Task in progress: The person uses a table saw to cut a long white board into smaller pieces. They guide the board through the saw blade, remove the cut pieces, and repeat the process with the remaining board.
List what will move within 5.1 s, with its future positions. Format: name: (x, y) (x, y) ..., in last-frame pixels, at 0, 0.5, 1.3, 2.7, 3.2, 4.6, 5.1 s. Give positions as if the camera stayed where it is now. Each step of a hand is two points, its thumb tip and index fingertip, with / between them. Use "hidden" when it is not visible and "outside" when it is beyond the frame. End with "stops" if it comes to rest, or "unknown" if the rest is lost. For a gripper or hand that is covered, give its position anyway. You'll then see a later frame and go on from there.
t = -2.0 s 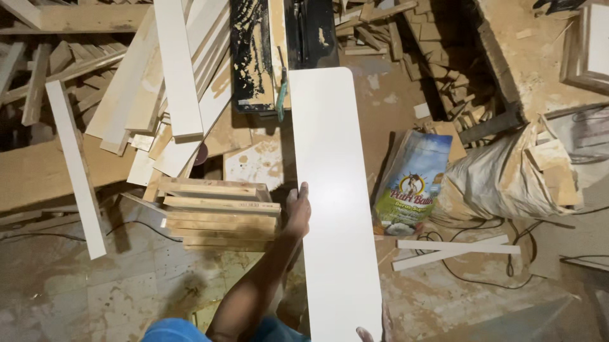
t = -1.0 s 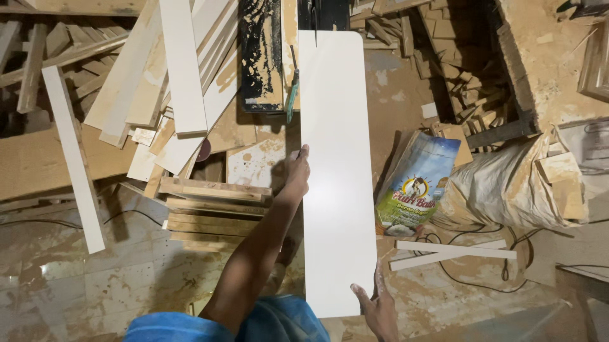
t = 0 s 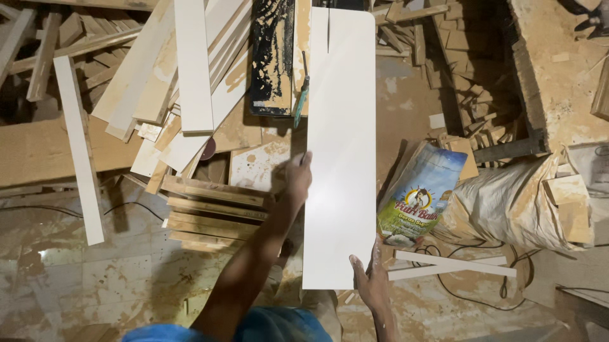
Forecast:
wide white board with a rounded corner: (342, 147) (339, 134) (342, 105) (343, 79) (342, 67) (444, 303) (355, 218)
left hand: (310, 155)/(308, 158) (309, 205)/(305, 203) (311, 207)/(306, 209) (317, 163)/(312, 167) (316, 144)/(313, 150) (407, 263)/(423, 263) (344, 205)/(331, 197)
right hand: (355, 257)/(378, 236) (354, 241)/(378, 222) (352, 211)/(376, 194) (352, 166)/(375, 154) (354, 148)/(372, 146) unknown

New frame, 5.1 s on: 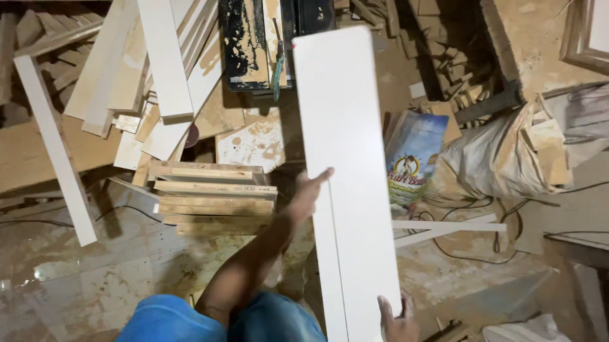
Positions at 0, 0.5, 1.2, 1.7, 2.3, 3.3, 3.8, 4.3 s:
wide white board with a rounded corner: (346, 185) (330, 175) (328, 160) (328, 148) (325, 130) (323, 99) (322, 84) (320, 69)
left hand: (333, 171)/(320, 167) (304, 148)/(298, 154) (302, 133)/(299, 141) (306, 171)/(305, 169) (316, 201)/(294, 200) (307, 159)/(296, 166) (309, 145)/(294, 154) (294, 127)/(293, 138)
right hand: (384, 301)/(399, 294) (360, 269)/(376, 250) (360, 249)/(374, 231) (357, 233)/(371, 219) (353, 215)/(369, 199) (349, 181)/(365, 167) (346, 160)/(361, 147) (344, 144)/(360, 131)

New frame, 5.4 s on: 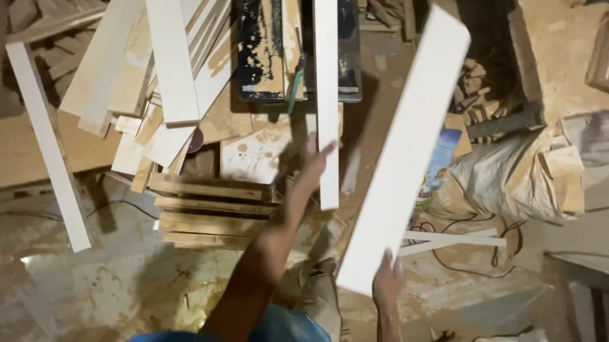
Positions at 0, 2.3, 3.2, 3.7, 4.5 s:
wide white board with a rounded corner: (404, 152) (328, 208) (328, 176) (328, 153) (325, 119)
narrow white wood strip: (327, 85) (462, 248) stops
left hand: (336, 144)/(321, 133) (311, 186)/(305, 191) (308, 145)/(307, 153) (311, 214)/(300, 214) (312, 204)/(299, 207)
right hand: (391, 252)/(385, 255) (341, 321)/(364, 290) (341, 278)/(362, 255) (339, 251)/(361, 231) (335, 220)/(358, 199)

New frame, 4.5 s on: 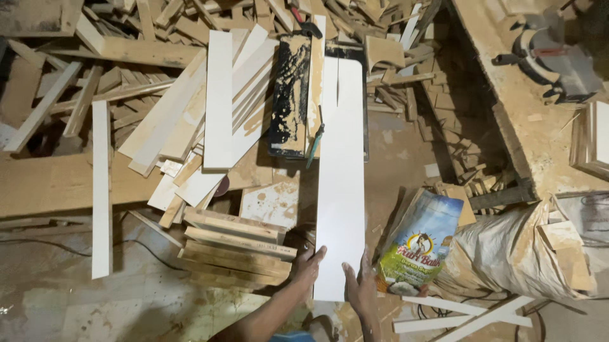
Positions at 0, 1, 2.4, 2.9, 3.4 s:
wide white board with a rounded corner: (342, 174) (341, 135) (344, 105) (343, 101) (391, 159)
left hand: (325, 248)/(311, 252) (327, 205)/(315, 211) (328, 163)/(320, 170) (334, 185)/(318, 182) (334, 247)/(340, 224)
right hand: (346, 264)/(367, 248) (343, 218)/(365, 204) (348, 176)/(363, 184) (354, 162)/(367, 175) (387, 266)/(385, 270)

